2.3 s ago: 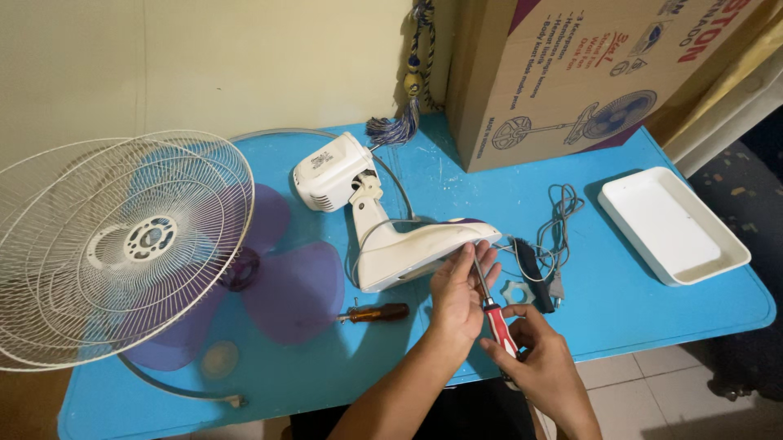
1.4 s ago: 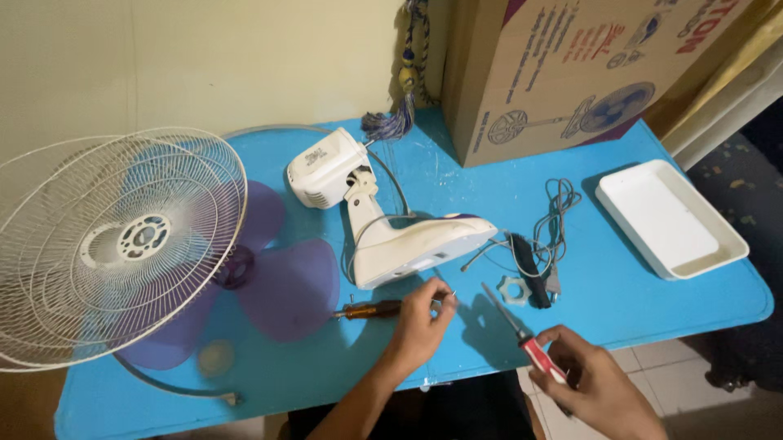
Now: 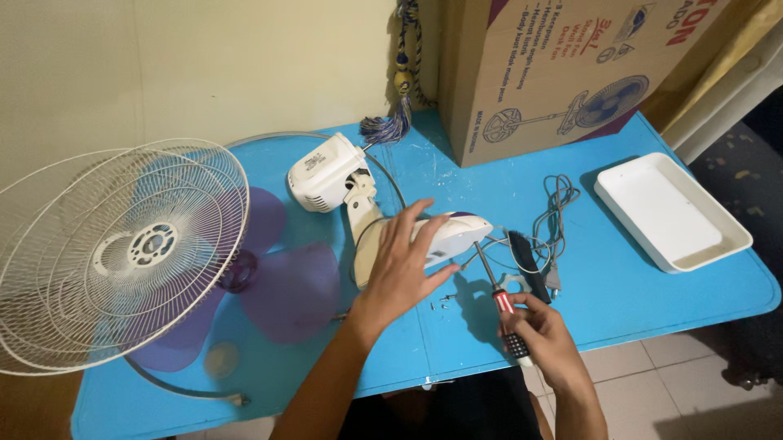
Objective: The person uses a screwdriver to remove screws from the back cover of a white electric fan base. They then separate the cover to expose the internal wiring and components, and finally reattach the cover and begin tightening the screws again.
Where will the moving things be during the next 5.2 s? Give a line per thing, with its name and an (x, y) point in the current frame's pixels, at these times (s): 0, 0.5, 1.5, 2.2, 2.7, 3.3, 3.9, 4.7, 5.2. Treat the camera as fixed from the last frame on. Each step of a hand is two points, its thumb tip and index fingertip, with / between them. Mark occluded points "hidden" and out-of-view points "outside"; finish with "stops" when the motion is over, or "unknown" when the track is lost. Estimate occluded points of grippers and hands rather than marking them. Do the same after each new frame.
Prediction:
left hand: (453, 271)/(441, 220) (461, 250)/(464, 208) (457, 250)/(462, 211) (458, 252)/(462, 212) (457, 252)/(461, 212) (458, 253)/(461, 211) (457, 252)/(460, 212) (458, 254)/(458, 212) (459, 260)/(448, 254)
right hand: (505, 314)/(499, 304) (516, 294)/(494, 286) (514, 297)/(494, 282) (509, 301)/(492, 281) (513, 307)/(492, 292) (506, 305)/(496, 303) (498, 308)/(500, 288) (508, 309)/(496, 299) (493, 313)/(502, 286)

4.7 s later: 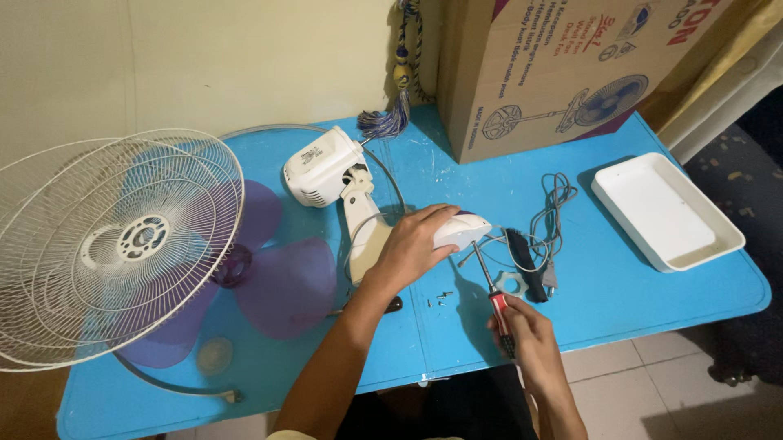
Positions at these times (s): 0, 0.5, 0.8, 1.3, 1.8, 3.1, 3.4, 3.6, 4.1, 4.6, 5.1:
flag-pattern screwdriver: (499, 306) (497, 304) (497, 305) (501, 300) (497, 306) (501, 303) (499, 305) (491, 308) (480, 312) (465, 324) (441, 335)
left hand: (457, 251)/(458, 209) (458, 257)/(447, 251) (481, 268)/(481, 271) (486, 264)/(489, 265) (490, 267)/(487, 265) (487, 265)/(490, 257) (488, 263)/(490, 258) (484, 263)/(490, 257) (479, 269)/(488, 264) (465, 280)/(471, 274) (447, 291)/(452, 283)
right hand: (505, 307)/(494, 296) (491, 312)/(501, 284) (491, 312)/(501, 285) (507, 314)/(509, 293) (488, 322)/(505, 293) (505, 316)/(505, 300) (491, 319)/(503, 300) (503, 290)/(503, 281) (482, 241)/(479, 246) (477, 235)/(480, 238) (469, 274)/(473, 268)

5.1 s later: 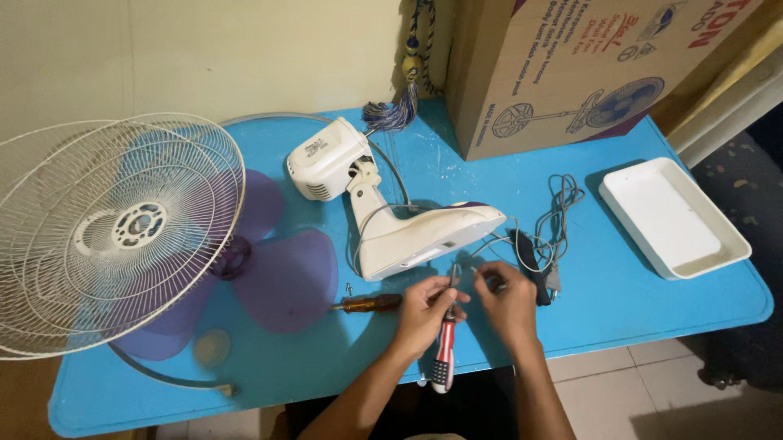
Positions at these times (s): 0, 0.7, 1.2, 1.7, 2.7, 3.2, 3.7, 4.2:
flag-pattern screwdriver: (447, 335) (427, 348) (451, 333) (471, 328) (464, 311) (461, 305) (467, 311) (461, 300)
white fan body with motor: (388, 224) (388, 224) (388, 224) (390, 219) (393, 204) (397, 196) (398, 200) (391, 210)
white fan base cover: (434, 249) (434, 249) (434, 249) (434, 249) (448, 219) (446, 208) (454, 214) (454, 227)
left hand: (454, 292)/(459, 283) (444, 306)/(451, 301) (447, 298)/(445, 291) (425, 265)/(402, 228) (421, 230)/(404, 197) (417, 216)/(407, 188) (424, 220)/(412, 190) (429, 231)/(415, 201)
right hand: (478, 275)/(482, 269) (468, 296)/(474, 284) (445, 346)/(450, 310) (466, 335)/(463, 313) (462, 317)/(455, 286) (462, 307)/(453, 278) (472, 301)/(453, 276) (457, 311)/(457, 275)

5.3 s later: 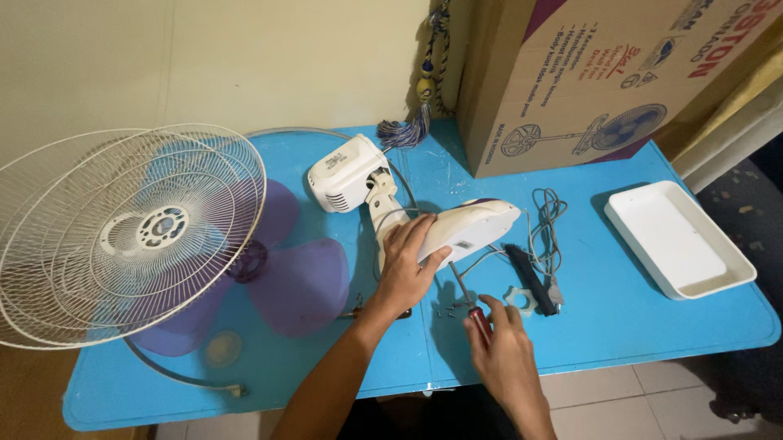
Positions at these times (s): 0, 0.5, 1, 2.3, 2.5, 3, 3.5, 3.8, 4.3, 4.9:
left hand: (447, 250)/(432, 218) (450, 256)/(436, 223) (449, 263)/(433, 228) (463, 293)/(455, 293) (460, 293)/(453, 290) (457, 293)/(451, 287) (459, 294)/(460, 290) (464, 294)/(465, 293) (460, 291)/(468, 291) (455, 288)/(468, 287)
right hand: (473, 322)/(480, 300) (471, 316)/(473, 307) (465, 316)/(466, 307) (461, 327)/(470, 304) (461, 325)/(473, 306) (470, 341)/(478, 320) (481, 337)/(483, 323) (471, 344)/(486, 321) (475, 343)/(484, 324) (475, 339)/(465, 339)

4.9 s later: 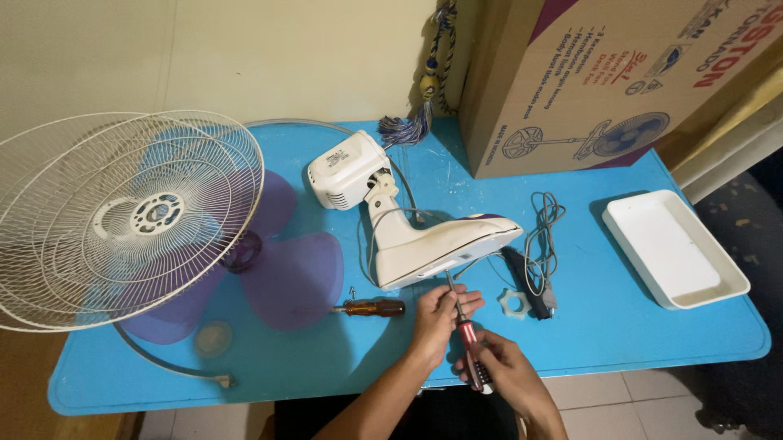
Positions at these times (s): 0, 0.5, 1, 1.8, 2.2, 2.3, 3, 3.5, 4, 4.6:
flag-pattern screwdriver: (469, 335) (464, 336) (462, 334) (466, 337) (467, 340) (472, 343) (508, 330) (509, 327) (475, 305) (475, 305)
white fan base cover: (453, 260) (453, 260) (453, 260) (455, 270) (453, 261) (454, 267) (453, 281) (453, 282) (448, 289) (497, 299)
left hand: (453, 290)/(466, 290) (455, 292)/(461, 291) (456, 290)/(460, 288) (449, 276)/(450, 269) (446, 273)/(453, 271) (445, 273)/(453, 271) (438, 278)/(444, 273) (438, 281)/(442, 276) (442, 284)/(448, 281) (436, 324)/(440, 315)
right hand: (471, 343)/(462, 343) (471, 339)/(462, 337) (455, 347)/(459, 340) (464, 350)/(462, 341) (468, 356)/(468, 348) (475, 359)/(473, 351) (513, 349)/(518, 327) (512, 350)/(519, 324) (502, 303)/(505, 280) (551, 316)/(564, 309)

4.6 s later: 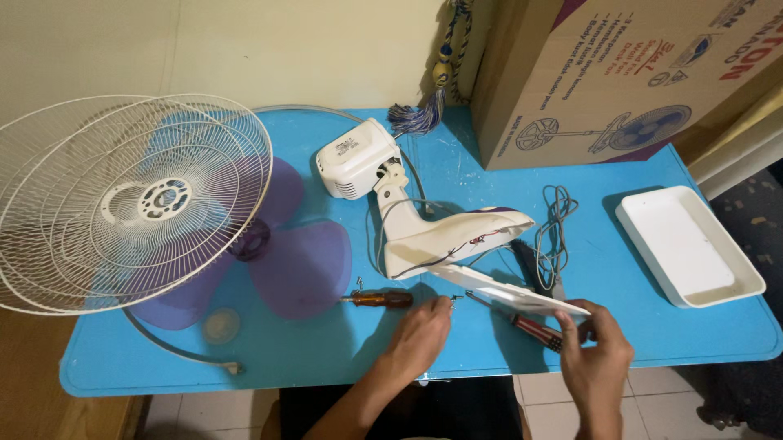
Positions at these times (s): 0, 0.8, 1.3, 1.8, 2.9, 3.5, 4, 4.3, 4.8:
white fan body with motor: (411, 227) (411, 227) (407, 221) (404, 220) (435, 209) (434, 202) stops
white fan base cover: (509, 295) (504, 339) (481, 351) (480, 344) (481, 315) (474, 297) (460, 293) (459, 294) (452, 305)
left hand: (442, 317)/(446, 308) (409, 293)/(402, 279) (434, 268)/(416, 228) (439, 263)/(429, 224) (426, 220)/(425, 196) (423, 209)/(421, 185) stops
right hand: (560, 311)/(574, 305) (556, 330)/(573, 319) (525, 328)/(539, 322) (526, 324)/(538, 320) (538, 305)/(538, 304) (519, 297)/(514, 288) (490, 304)/(495, 289) (486, 297)/(494, 282) (450, 245)/(445, 229)

